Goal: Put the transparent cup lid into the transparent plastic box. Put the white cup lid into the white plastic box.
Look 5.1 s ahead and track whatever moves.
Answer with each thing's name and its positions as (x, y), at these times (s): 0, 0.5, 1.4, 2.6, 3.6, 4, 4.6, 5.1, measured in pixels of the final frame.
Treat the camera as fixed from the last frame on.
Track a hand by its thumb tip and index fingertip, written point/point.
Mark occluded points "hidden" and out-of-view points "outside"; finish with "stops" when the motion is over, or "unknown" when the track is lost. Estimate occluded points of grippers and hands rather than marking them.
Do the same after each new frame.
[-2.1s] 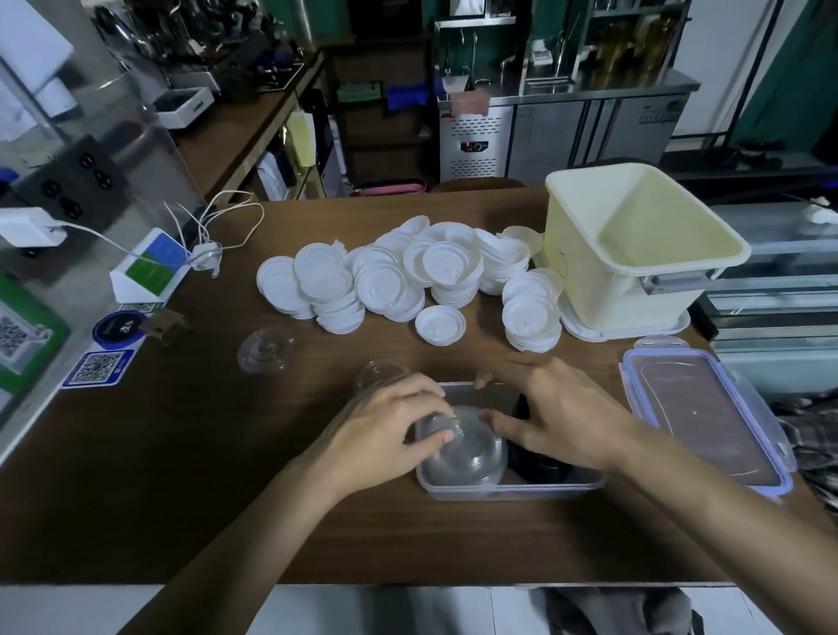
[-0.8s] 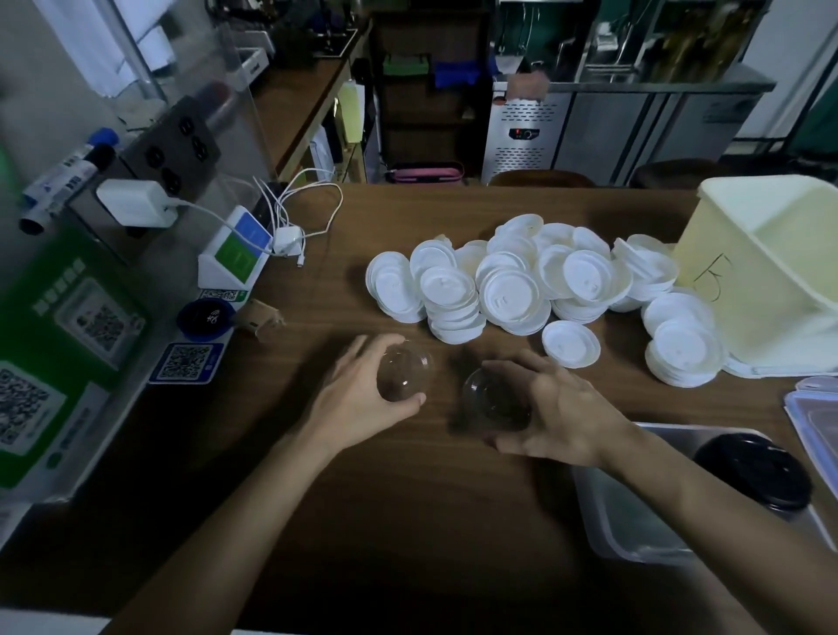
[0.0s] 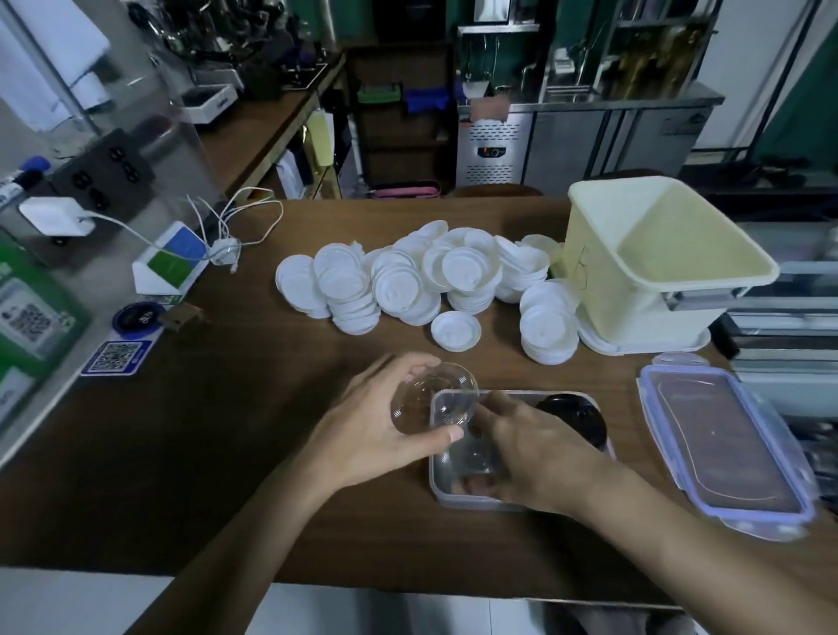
transparent dome cup lid: (435, 399) (485, 448) (488, 451) (224, 448) (52, 445) (59, 444) stops
transparent plastic box: (521, 449) (521, 449) (521, 449) (273, 431) (108, 417) stops
white plastic box: (661, 259) (661, 259) (661, 259) (661, 259) (661, 259) (661, 259) (661, 259) (632, 278)
left hand: (457, 434)/(442, 366) (497, 477)/(469, 427) (503, 478)/(488, 446) (233, 491)/(179, 413) (79, 477)/outside (249, 433)/(222, 400) (559, 258)/(551, 230) (615, 182)/(602, 161)
right hand: (453, 483)/(454, 413) (547, 439)/(546, 404) (550, 454)/(535, 388) (305, 464)/(285, 369) (169, 409)/(160, 353) (315, 390)/(305, 352) (593, 289)/(614, 236) (666, 248)/(740, 211)

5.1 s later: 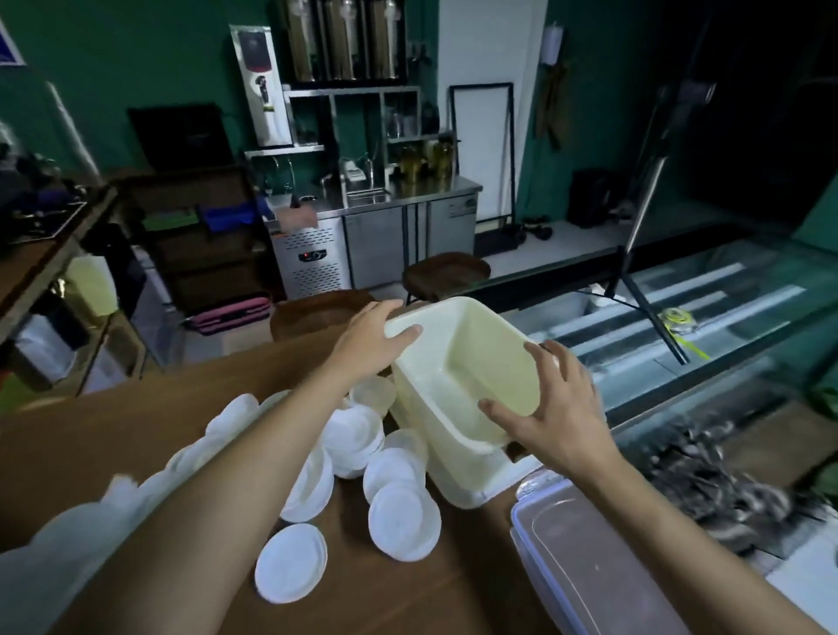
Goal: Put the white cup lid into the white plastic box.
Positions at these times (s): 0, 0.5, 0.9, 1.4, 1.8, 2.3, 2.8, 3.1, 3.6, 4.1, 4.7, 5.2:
white plastic box: (469, 390) (477, 398) (478, 395) (394, 390) (229, 590) outside outside outside outside outside stops
left hand: (418, 325)/(400, 300) (428, 336)/(430, 304) (432, 336)/(431, 306) (319, 361)/(302, 317) outside outside outside outside outside outside (262, 526)/(261, 488) (281, 508)/(278, 494)
right hand: (485, 399)/(530, 341) (473, 422)/(524, 362) (464, 460)/(518, 381) (461, 583)/(474, 409) outside outside outside outside/(266, 623) outside/(303, 610) (356, 586)/(360, 554) (315, 521)/(321, 458) (283, 519)/(307, 442)

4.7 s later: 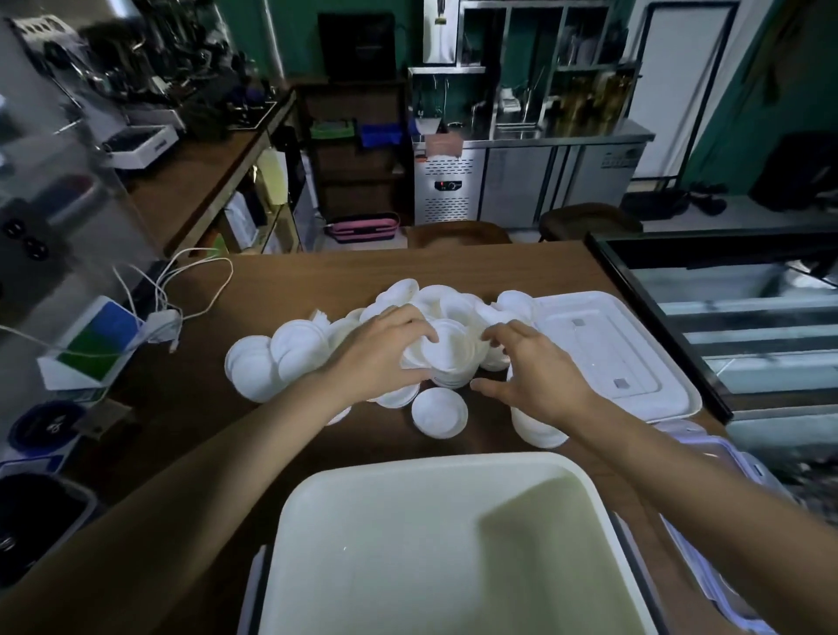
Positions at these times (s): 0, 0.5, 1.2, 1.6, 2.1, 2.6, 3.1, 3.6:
white cup lid: hidden (436, 350) (425, 340) (391, 378) (370, 501) (390, 591) (391, 583) (386, 580)
white cup lid: hidden (458, 358) (447, 343) (440, 395) (453, 528) (479, 565) (462, 575) (454, 578)
left hand: (433, 373)/(434, 345) (442, 367)/(440, 357) (428, 371)/(405, 380) (376, 399)/(384, 364) (334, 499)/(361, 463) (392, 559)/(426, 550) (372, 549)/(408, 530) (377, 618)/(414, 558)
right hand: (474, 382)/(484, 337) (446, 374)/(471, 323) (438, 381)/(453, 320) (429, 440)/(443, 369) (450, 598)/(432, 489) (483, 612)/(472, 537) (472, 612)/(454, 532) outside/(439, 562)

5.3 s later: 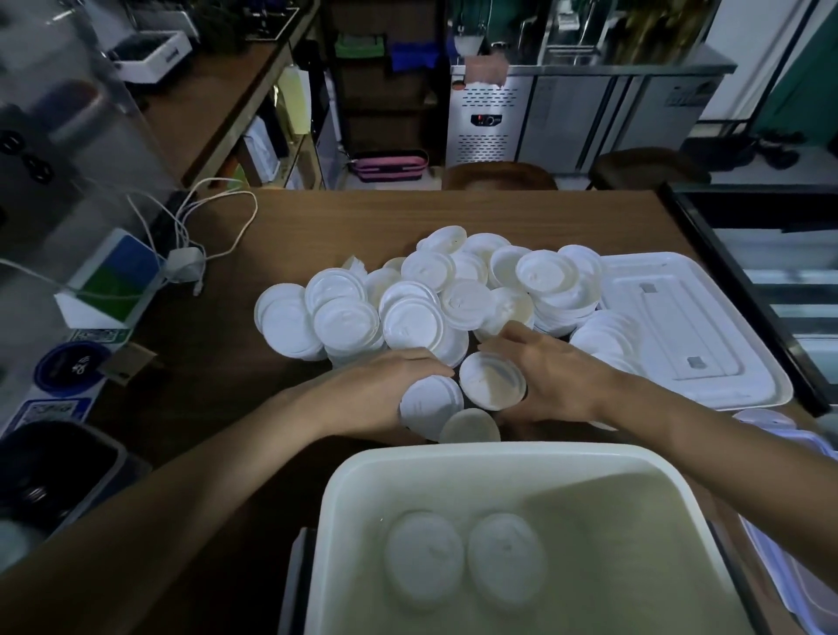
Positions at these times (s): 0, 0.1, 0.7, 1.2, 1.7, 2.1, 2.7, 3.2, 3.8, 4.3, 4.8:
white cup lid: (431, 406) (428, 398) (419, 356) (455, 538) (479, 613) (473, 627) (485, 628) (484, 628) (484, 620) stops
white cup lid: (492, 380) (493, 377) (513, 357) (549, 507) (557, 583) (566, 612) (571, 615) stops
left hand: (438, 429)/(453, 384) (436, 427)/(450, 385) (408, 413)/(413, 312) outside/(495, 509) outside/(510, 611) outside/(510, 590) outside/(498, 620) outside/(523, 633) (407, 398)/(413, 386) (406, 416)/(406, 388) (408, 430)/(405, 409)
right hand: (492, 422)/(476, 363) (495, 424)/(475, 356) (515, 431)/(505, 323) outside/(528, 489) outside/(554, 606) outside/(560, 603) outside/(579, 601) outside/(528, 598) (514, 441)/(502, 402) (469, 422)/(451, 383) (471, 455)/(434, 398)

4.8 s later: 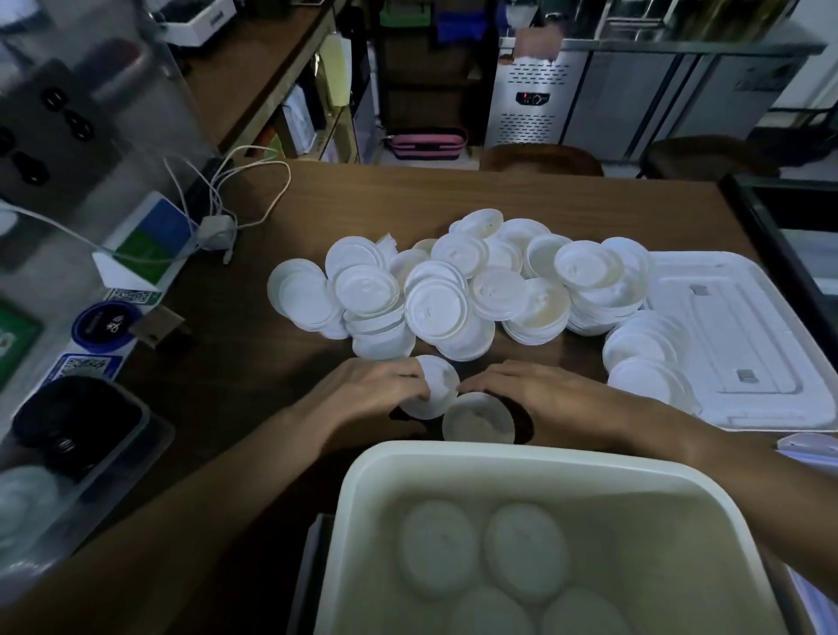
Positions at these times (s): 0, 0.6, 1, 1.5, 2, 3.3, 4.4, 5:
white cup lid: (428, 386) (423, 393) (415, 365) (450, 523) (458, 588) (444, 542) stops
white cup lid: (478, 422) (505, 389) (550, 361) (604, 579) (531, 573) (529, 553) stops
small stack of white cup lids: hidden hidden hidden hidden hidden hidden (446, 320) (440, 346)
left hand: (426, 419)/(424, 397) (430, 374)/(463, 341) (445, 422)/(449, 327) (472, 624)/(483, 477) outside/(462, 561) (437, 453)/(439, 383) (448, 368)/(446, 355) (430, 372)/(429, 358)
right hand: (490, 452)/(455, 389) (515, 424)/(500, 356) (552, 406)/(541, 316) outside/(565, 498) (534, 623)/(541, 529) (535, 453)/(530, 381) (461, 375)/(455, 302) (464, 376)/(453, 318)

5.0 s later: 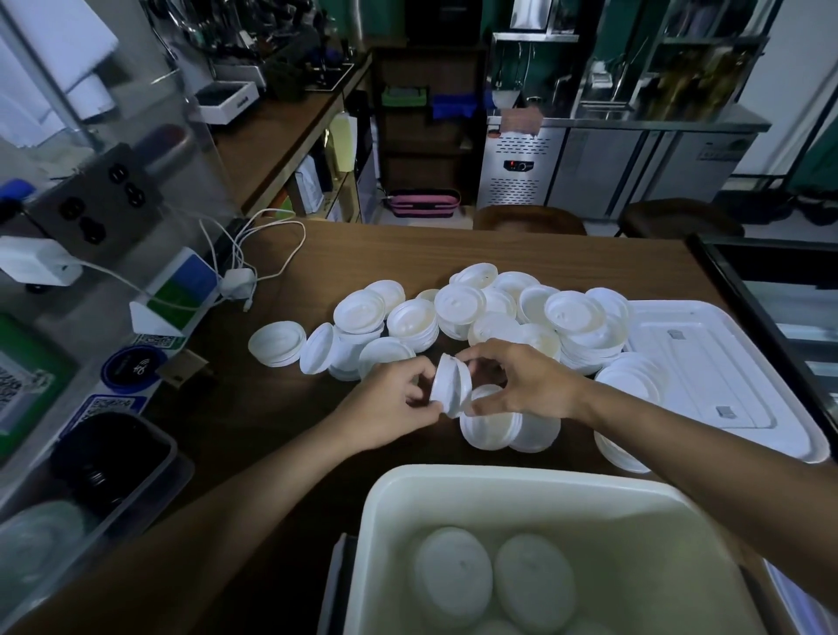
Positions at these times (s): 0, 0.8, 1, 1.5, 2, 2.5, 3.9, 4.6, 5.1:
small stack of white cup lids: (445, 384) (428, 377) (435, 381) (445, 489) (470, 584) (467, 587) (451, 585) stops
white cup lid: (461, 388) (483, 369) (494, 375) (553, 521) (554, 578) (535, 582) stops
white cup lid: (490, 420) (490, 420) (490, 420) (490, 420) (490, 420) (490, 420) (490, 420) (512, 419) (511, 389)
white cup lid: (533, 426) (533, 426) (533, 426) (533, 426) (533, 426) (533, 426) (533, 426) (557, 427) (525, 393)
left hand: (437, 408)/(435, 395) (419, 405)/(442, 336) (431, 412)/(456, 343) (449, 540)/(464, 438) (461, 634)/(471, 544) (452, 622)/(449, 546) (492, 427)/(497, 390) (517, 442)/(525, 401) (512, 427)/(519, 356)
right hand: (468, 412)/(456, 359) (470, 416)/(468, 344) (479, 430)/(472, 347) (538, 608)/(528, 479) outside/(542, 539) outside/(536, 538) (587, 451)/(588, 408) (545, 445)/(533, 411) (526, 419)/(519, 372)

